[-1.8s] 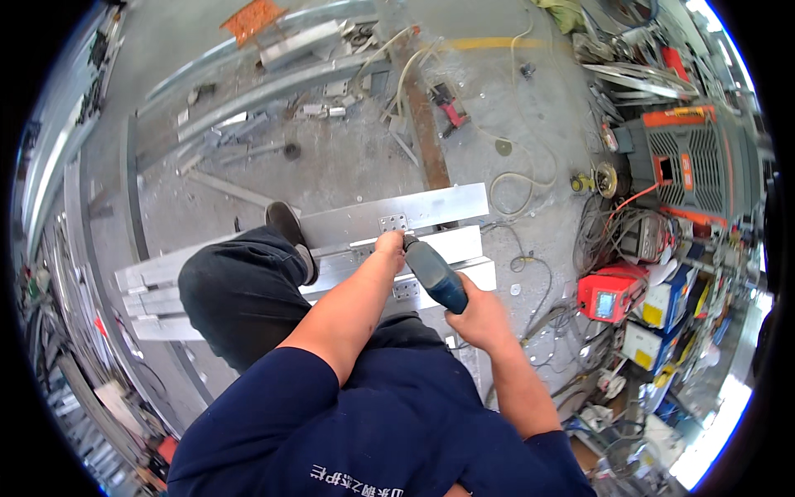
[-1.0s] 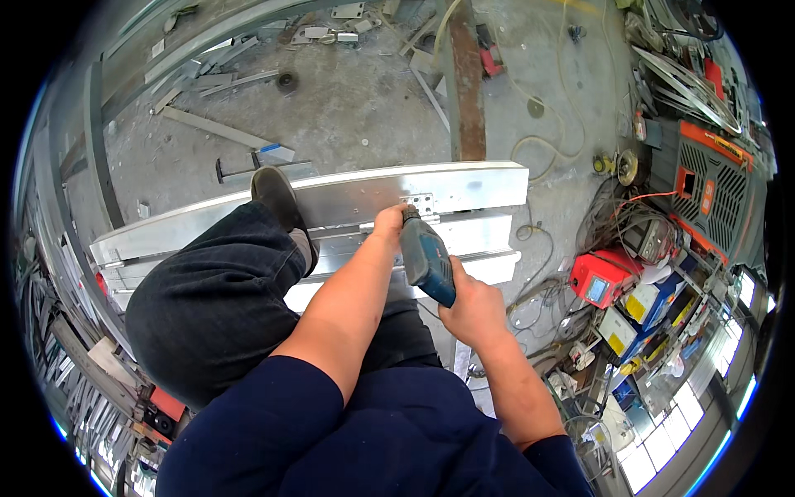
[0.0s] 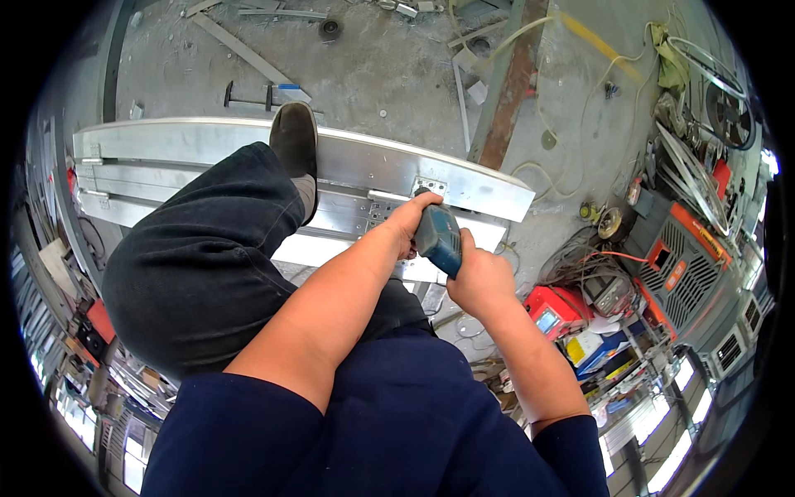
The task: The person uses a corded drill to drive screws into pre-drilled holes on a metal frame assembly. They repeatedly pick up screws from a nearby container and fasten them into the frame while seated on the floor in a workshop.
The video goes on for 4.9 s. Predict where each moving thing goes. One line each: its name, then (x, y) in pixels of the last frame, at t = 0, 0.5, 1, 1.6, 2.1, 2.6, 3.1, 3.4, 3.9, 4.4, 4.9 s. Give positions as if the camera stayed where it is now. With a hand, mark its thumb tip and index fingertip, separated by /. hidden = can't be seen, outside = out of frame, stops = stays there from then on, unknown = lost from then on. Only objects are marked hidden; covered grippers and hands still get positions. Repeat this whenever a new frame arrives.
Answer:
left hand: (442, 198)/(437, 219) (442, 194)/(447, 212) stops
right hand: (458, 278)/(467, 235) (473, 267)/(473, 225) (472, 270)/(473, 228) (471, 267)/(470, 226) (471, 267)/(470, 224) (474, 266)/(472, 223) (474, 265)/(472, 222) (472, 268)/(471, 223) (477, 250)/(471, 220) (477, 258)/(471, 220) (478, 257)/(473, 220)

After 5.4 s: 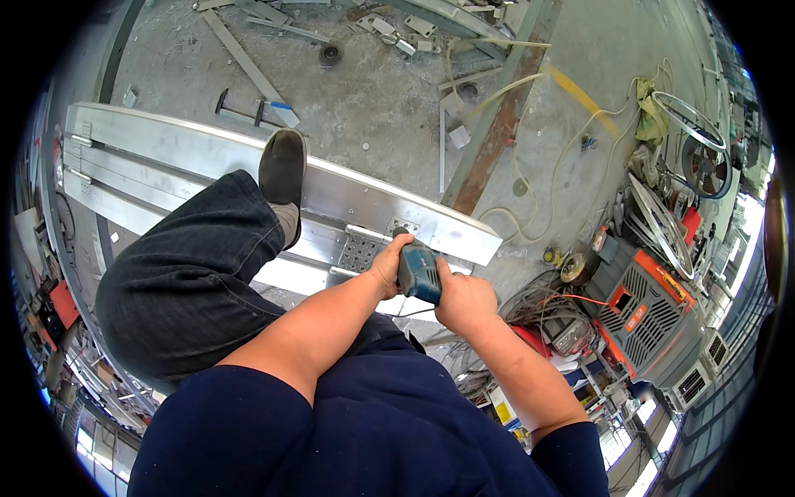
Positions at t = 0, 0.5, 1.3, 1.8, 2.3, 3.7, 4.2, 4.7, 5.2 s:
blue-grey corded drill: (419, 271) (419, 268) (425, 255) (422, 321) (418, 365) (401, 307) (395, 314) (400, 325) (300, 431)
left hand: (412, 235)/(422, 252) (411, 234)/(423, 251) (412, 219)/(405, 251) outside/(501, 491) outside (205, 321)/(201, 315) (202, 371)/(199, 370) (176, 338)/(172, 335) (221, 379)/(222, 362)
right hand: (448, 297)/(445, 263) (449, 296)/(443, 259) (445, 289)/(446, 259) (446, 358)/(453, 354) (404, 373)/(404, 372) (407, 330)/(417, 308) (408, 335)/(416, 314) (406, 347)/(415, 328) (323, 459)/(320, 439)

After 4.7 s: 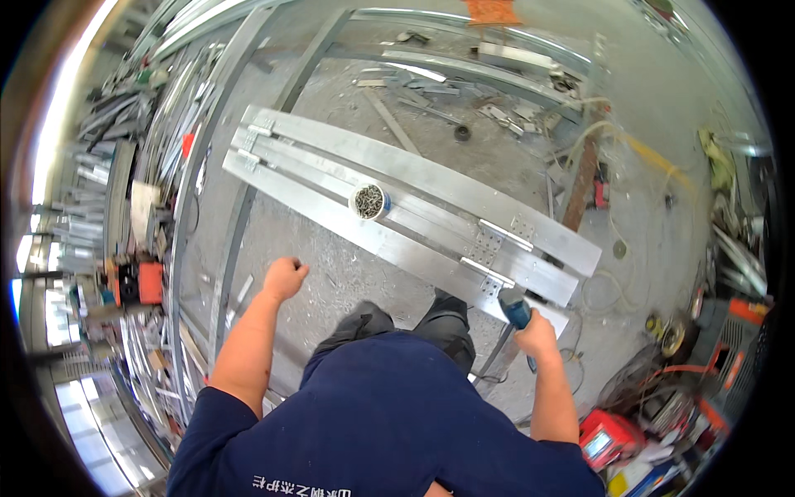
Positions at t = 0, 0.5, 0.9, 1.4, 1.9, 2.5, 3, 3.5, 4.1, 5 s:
blue-grey corded drill: (517, 311) (398, 365) (278, 343) (246, 255) (206, 250) (181, 229) (180, 209) (185, 180) (194, 167) (179, 159)
white cup of screws: (369, 201) (369, 201) (369, 201) (369, 201) (369, 201) (393, 212) (348, 186) (291, 130) (283, 128) (283, 128)
left hand: (305, 268)/(298, 271) (330, 315)/(337, 308) (252, 333)/(262, 331) (219, 297)/(231, 299) (190, 231)/(212, 233) (164, 209)/(185, 212) (164, 188)/(187, 193) (175, 160)/(195, 168) (197, 145)/(208, 157) (188, 141)/(190, 147)
right hand: (521, 333)/(530, 318) (407, 412)/(414, 386) (289, 385)/(295, 357) (251, 277)/(259, 257) (221, 253)/(230, 231) (397, 226)/(396, 233) (357, 211)/(359, 211) (303, 153)/(306, 159) (256, 256)/(267, 267) (215, 232)/(220, 239)

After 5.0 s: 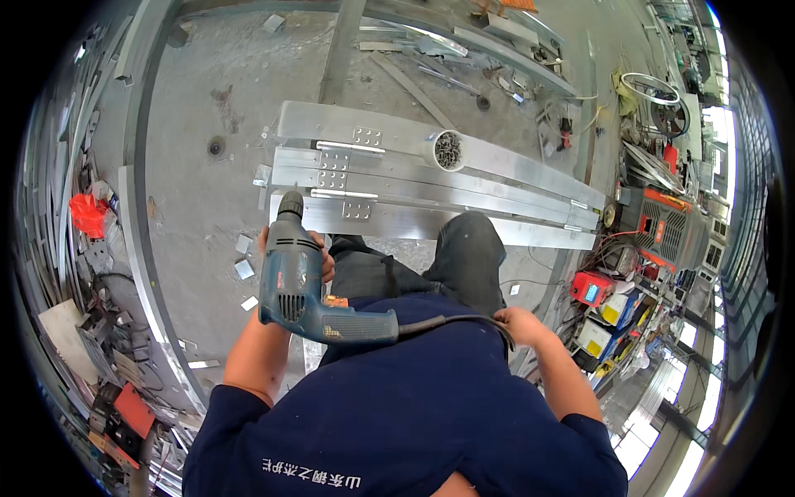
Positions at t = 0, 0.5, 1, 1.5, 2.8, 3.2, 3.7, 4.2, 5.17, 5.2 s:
blue-grey corded drill: (296, 283) (283, 302) (370, 259) (408, 229) (489, 240) (490, 237) (487, 239) (457, 242) (399, 244) (399, 244)
left hand: (261, 227)/(320, 244) (234, 258)/(298, 251) (320, 220)/(371, 220) (361, 197)/(395, 218) (370, 219)/(381, 221) (370, 225)/(377, 222) (367, 223)/(373, 226) (363, 217)/(369, 226) (371, 220)/(377, 218) (371, 221)/(377, 218)
right hand: (493, 324)/(495, 325) (491, 270)/(492, 268) (467, 242)/(453, 208) (444, 269)/(431, 213) (531, 296)/(514, 262) (535, 295)/(510, 258) (534, 297)/(510, 262) (503, 280)/(482, 235) (441, 260)/(412, 228) unknown

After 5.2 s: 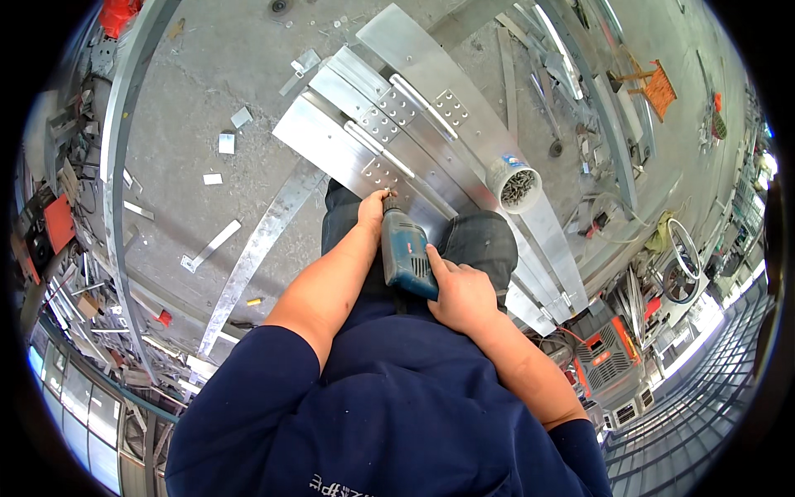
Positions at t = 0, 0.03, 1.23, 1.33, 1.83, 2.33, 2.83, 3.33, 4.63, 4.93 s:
left hand: (387, 191)/(395, 192) (387, 191)/(395, 193) (407, 213)/(418, 232) (407, 213)/(418, 232) (400, 212)/(412, 230) (399, 210)/(414, 229) (397, 210)/(416, 228) (397, 209)/(416, 228) (396, 203)/(415, 224) (395, 200)/(413, 222)

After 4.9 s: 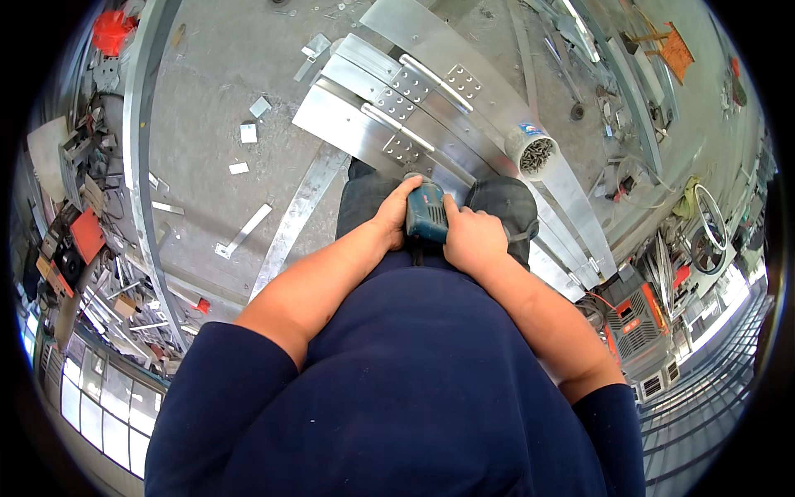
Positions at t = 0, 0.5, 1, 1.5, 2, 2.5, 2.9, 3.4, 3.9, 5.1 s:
blue-grey corded drill: (427, 214) (429, 220) (510, 275) (512, 315) (512, 312) (516, 315) (507, 309) (461, 258) (442, 220) (438, 216)
small metal screw: hidden hidden hidden (387, 197) (389, 204) (395, 211) (395, 217) (397, 183) (418, 160) (414, 160)
left hand: (416, 175)/(435, 195) (383, 176)/(383, 191) (370, 186)/(381, 180) (376, 190)/(391, 192) (377, 175)/(383, 201) (389, 180)/(398, 202) (402, 191)/(396, 207) (390, 170)/(400, 179) (414, 158)/(424, 163) (411, 157)/(421, 161)
right hand: (455, 236)/(449, 201) (458, 252)/(454, 208) (514, 341)/(528, 299) (505, 386)/(519, 349) (506, 390)/(519, 348) (509, 391)/(521, 349) (511, 380)/(523, 338) (490, 308)/(491, 252) (469, 265)/(468, 214) (470, 262)/(464, 210)

